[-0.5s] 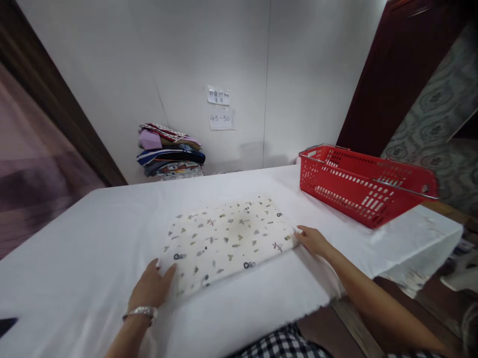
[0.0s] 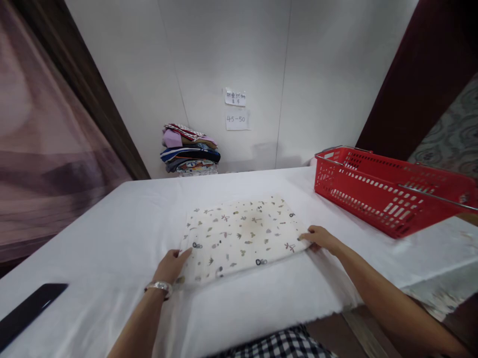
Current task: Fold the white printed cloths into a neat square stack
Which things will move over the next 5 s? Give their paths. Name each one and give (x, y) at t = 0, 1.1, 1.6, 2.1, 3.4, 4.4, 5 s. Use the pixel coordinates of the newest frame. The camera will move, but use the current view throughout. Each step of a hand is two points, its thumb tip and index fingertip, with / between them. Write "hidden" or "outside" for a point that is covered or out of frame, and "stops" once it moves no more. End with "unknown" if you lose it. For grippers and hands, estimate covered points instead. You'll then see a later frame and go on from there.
white printed cloth: (243, 237) (239, 242) (252, 236) (267, 235) stops
left hand: (191, 248)/(183, 254) (182, 245)/(180, 256) (236, 210)/(229, 209) (278, 225)/(275, 217) (283, 220)/(281, 211) (254, 212)/(246, 205) (256, 216)/(248, 209)
right hand: (299, 236)/(305, 237) (233, 227)/(232, 215) (242, 216)/(238, 213) (288, 213)/(266, 222) (290, 230)/(291, 212) (280, 207)/(285, 195) (283, 202)/(285, 194)

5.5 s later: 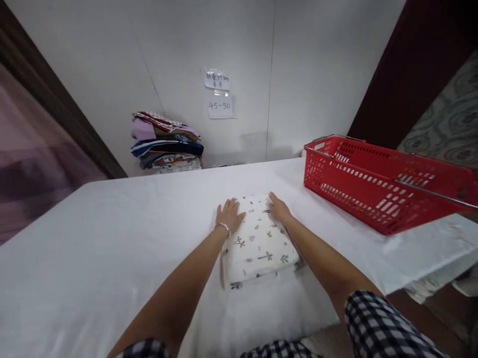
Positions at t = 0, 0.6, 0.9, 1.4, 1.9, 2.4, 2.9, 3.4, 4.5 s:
white printed cloth: (258, 237) (254, 237) (253, 236) (252, 237) (211, 234) (205, 230) stops
left hand: (243, 212)/(239, 202) (247, 234)/(243, 221) (243, 242)/(239, 230) (232, 245)/(223, 231) (182, 225)/(181, 216) (207, 248)/(208, 249) (247, 217)/(243, 218) (242, 221)/(243, 219) (245, 210)/(243, 217)

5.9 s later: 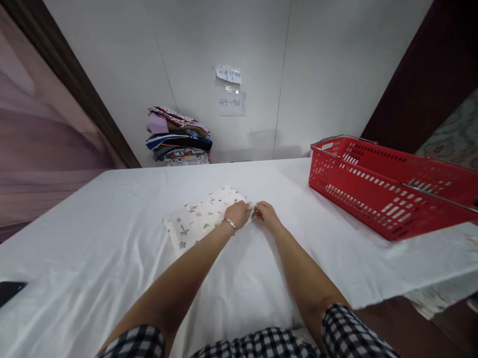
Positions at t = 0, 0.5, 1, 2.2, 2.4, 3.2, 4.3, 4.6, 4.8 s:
left hand: (248, 210)/(248, 211) (247, 222)/(250, 214) (205, 252)/(204, 244) (184, 263)/(187, 256) (185, 262)/(188, 257) (241, 205)/(240, 204) (249, 210)/(247, 209) (252, 212)/(251, 210) (250, 217)/(249, 213)

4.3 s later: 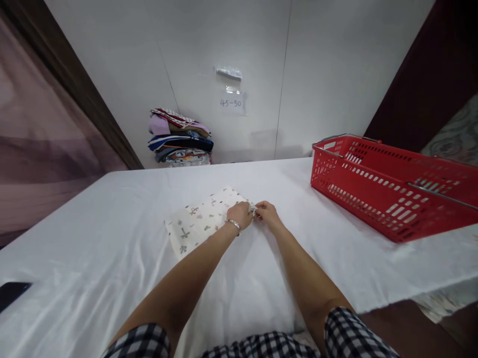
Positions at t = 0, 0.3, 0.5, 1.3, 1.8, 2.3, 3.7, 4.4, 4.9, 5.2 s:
white printed cloth: (208, 219) (208, 222) (211, 221) (207, 225) (212, 225) (216, 227) (200, 231) (196, 232) stops
left hand: (251, 211)/(248, 210) (254, 213)/(252, 210) (252, 218)/(250, 214) (212, 243)/(208, 233) (200, 238)/(197, 230) unknown
right hand: (256, 210)/(255, 207) (253, 205)/(254, 203) (253, 207)/(254, 202) (235, 212)/(232, 203) (228, 219)/(230, 208) (240, 208)/(246, 199) (220, 229)/(220, 220) (223, 246)/(218, 241) (221, 244)/(220, 245) (220, 249)/(220, 248)

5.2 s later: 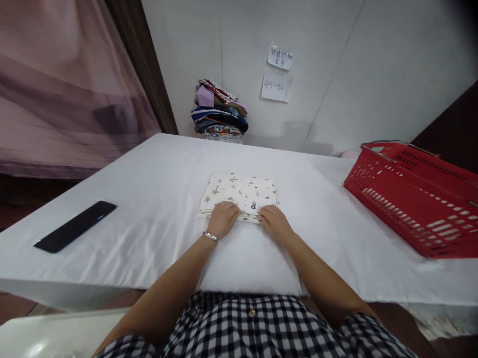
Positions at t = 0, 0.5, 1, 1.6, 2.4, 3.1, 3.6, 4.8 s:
left hand: (240, 211)/(240, 213) (239, 211)/(241, 211) (237, 210)/(238, 211) (241, 213)/(241, 211) (238, 211)/(240, 212) (237, 212)/(241, 213) (241, 214)/(242, 214) (249, 216)/(251, 218)

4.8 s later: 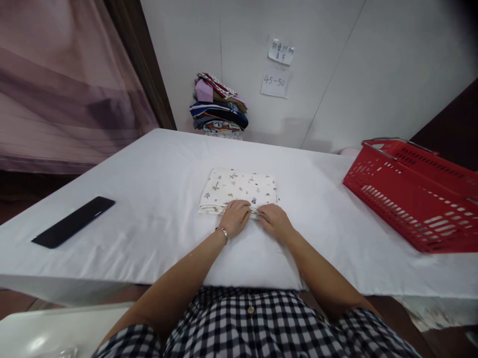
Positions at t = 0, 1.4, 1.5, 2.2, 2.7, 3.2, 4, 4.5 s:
left hand: (249, 212)/(251, 214) (203, 208)/(209, 202) (201, 207)/(207, 202) (234, 212)/(235, 202) (269, 211)/(264, 208) (270, 211)/(266, 212) (271, 205)/(266, 215) (274, 209)/(268, 218)
right hand: (261, 216)/(257, 212) (259, 216)/(254, 213) (259, 217)/(253, 214) (273, 211)/(268, 207) (277, 203)/(278, 211) (277, 207)/(278, 212) (275, 211)/(276, 214) (275, 214)/(278, 217)

